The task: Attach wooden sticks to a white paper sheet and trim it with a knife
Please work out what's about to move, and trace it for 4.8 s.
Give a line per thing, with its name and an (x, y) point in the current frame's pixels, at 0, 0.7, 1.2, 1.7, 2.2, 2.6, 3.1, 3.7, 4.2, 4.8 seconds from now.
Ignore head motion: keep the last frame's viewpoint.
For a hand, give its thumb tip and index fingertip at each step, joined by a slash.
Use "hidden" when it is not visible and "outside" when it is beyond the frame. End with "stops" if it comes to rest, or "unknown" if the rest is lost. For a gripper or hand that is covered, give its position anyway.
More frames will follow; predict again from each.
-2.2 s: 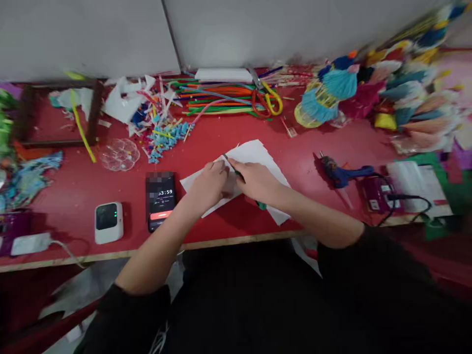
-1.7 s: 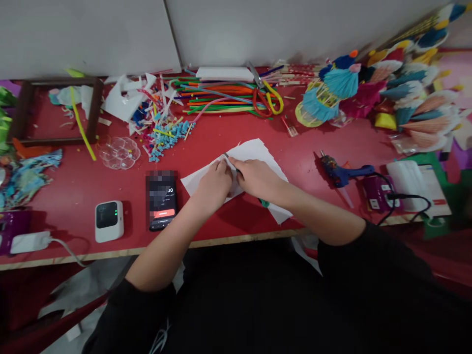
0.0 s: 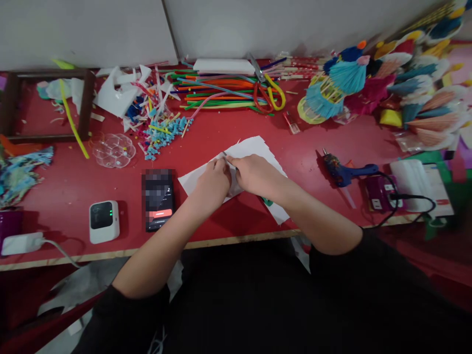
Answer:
white paper square: (212, 179) (212, 180) (212, 181) (212, 182) (212, 181) (213, 180) (213, 181) (215, 188) (212, 189) (225, 181)
long white paper offcut: (263, 174) (263, 174) (263, 174) (263, 174) (263, 174) (263, 174) (263, 174) (269, 181) (272, 175) outside
green and black utility knife: (252, 183) (253, 192) (257, 197) (259, 204) (264, 211) (268, 216) (272, 220) (300, 188) (316, 180) outside
right hand: (238, 172)/(226, 161) (243, 181)/(231, 165) (250, 188)/(237, 171) (253, 194)/(240, 178) (258, 202)/(245, 183) (263, 210)/(249, 189) (271, 217)/(254, 196) (285, 188)/(289, 178) (292, 176)/(299, 171) outside

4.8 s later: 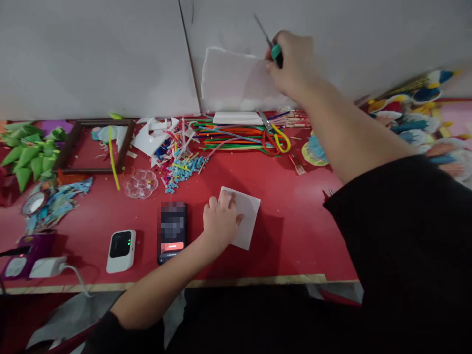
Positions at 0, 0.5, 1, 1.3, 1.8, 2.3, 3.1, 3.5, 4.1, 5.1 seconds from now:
long white paper offcut: (240, 81) (231, 101) (242, 115) stops
green and black utility knife: (274, 50) (249, 78) (276, 181) (282, 193) stops
red and yellow scissors: (271, 134) (271, 134) (271, 134) (273, 132) (279, 148) (288, 173) (271, 216) (269, 213) (255, 185) (231, 180)
short wooden stick: hidden hidden hidden hidden (209, 167) (224, 177) (242, 192) (240, 191) (221, 170) hidden
left hand: (240, 215)/(233, 197) (214, 193)/(212, 189) (208, 170)/(202, 162) unknown
right hand: (266, 64)/(270, 57) (243, 89)/(247, 77) (262, 179)/(270, 173) (272, 145)/(276, 141) unknown

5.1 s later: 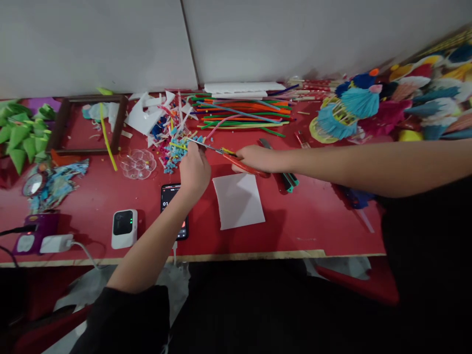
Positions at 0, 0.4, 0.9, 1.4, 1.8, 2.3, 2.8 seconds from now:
red and yellow scissors: (230, 156) (233, 153) (219, 154) (216, 144) (224, 146) (237, 139) (270, 114)
left hand: (200, 152)/(204, 152) (201, 149)/(208, 150) (194, 152)/(196, 151) (193, 141)/(201, 147) (193, 146)/(199, 151) (200, 148)/(204, 148) (197, 148)/(201, 144)
right hand: (237, 172)/(242, 172) (238, 160)/(240, 159) (223, 169)/(229, 165) (223, 155)/(227, 156) (232, 161)/(235, 153) (242, 151)/(249, 153) (258, 132)/(264, 129)

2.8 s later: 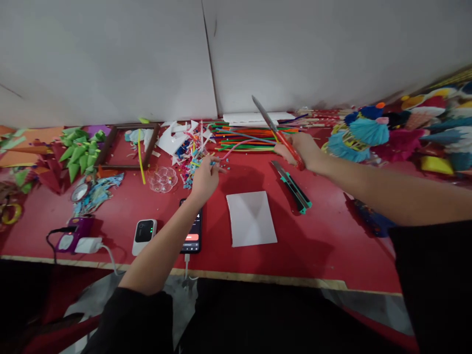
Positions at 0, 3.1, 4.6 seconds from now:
red and yellow scissors: (283, 140) hidden (308, 119)
short wooden stick: hidden (227, 185) (260, 203)
left hand: (216, 167)/(220, 163) (228, 183)/(224, 182) (205, 216)/(186, 200)

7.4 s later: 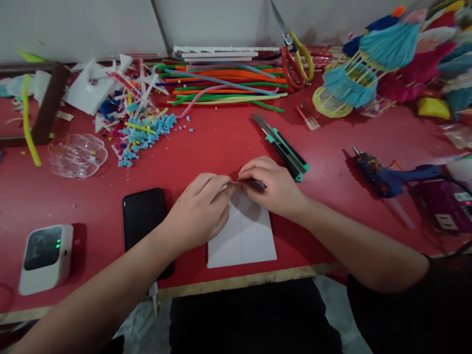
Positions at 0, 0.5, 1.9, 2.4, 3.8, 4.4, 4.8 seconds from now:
green and black utility knife: (283, 149) (283, 149) (283, 149) (283, 149) (281, 143) (277, 162) (279, 173)
left hand: (228, 205)/(235, 190) (231, 212)/(236, 199) (235, 207)/(240, 192) (234, 208)/(241, 194) (237, 209)/(242, 194) (246, 218)/(242, 192) (248, 261)/(245, 195)
right hand: (241, 183)/(240, 186) (239, 183)/(238, 188) (241, 182)/(236, 187) (244, 181)/(239, 182) (276, 153)/(279, 141) (263, 176)/(271, 174) (270, 187)/(281, 189)

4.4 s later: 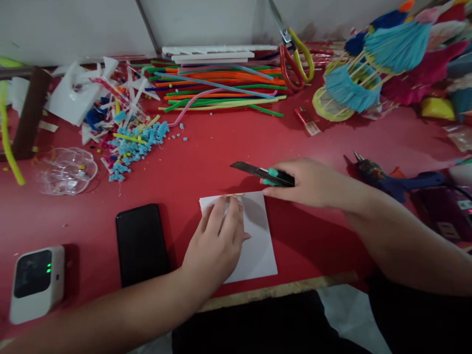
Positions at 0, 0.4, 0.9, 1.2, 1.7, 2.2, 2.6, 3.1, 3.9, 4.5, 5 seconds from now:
white paper square: (237, 238) (234, 232) (223, 206) (216, 195) (211, 191) (212, 186) (215, 177) stops
green and black utility knife: (277, 178) (279, 188) (291, 167) (293, 179) stops
short wooden stick: (235, 195) (239, 193) (251, 177) (259, 173) (263, 175) (248, 194) (247, 201) (245, 203) (237, 206) hidden hidden
left hand: (246, 233)/(241, 206) (249, 276)/(244, 208) (254, 248)/(241, 203) (213, 225)/(234, 207) (225, 209)/(231, 200) (230, 224)/(239, 201) (228, 218)/(238, 199) (224, 220)/(240, 201) (233, 217)/(236, 209) (232, 218)/(238, 213) (233, 217)/(238, 213)
right hand: (263, 189)/(271, 186) (270, 200)/(281, 201) (284, 171)/(280, 151) (272, 180)/(257, 168) (264, 184)/(257, 170) (246, 207)/(246, 200) (248, 206)/(246, 203) (254, 199)/(246, 204) (246, 206)/(242, 210) stops

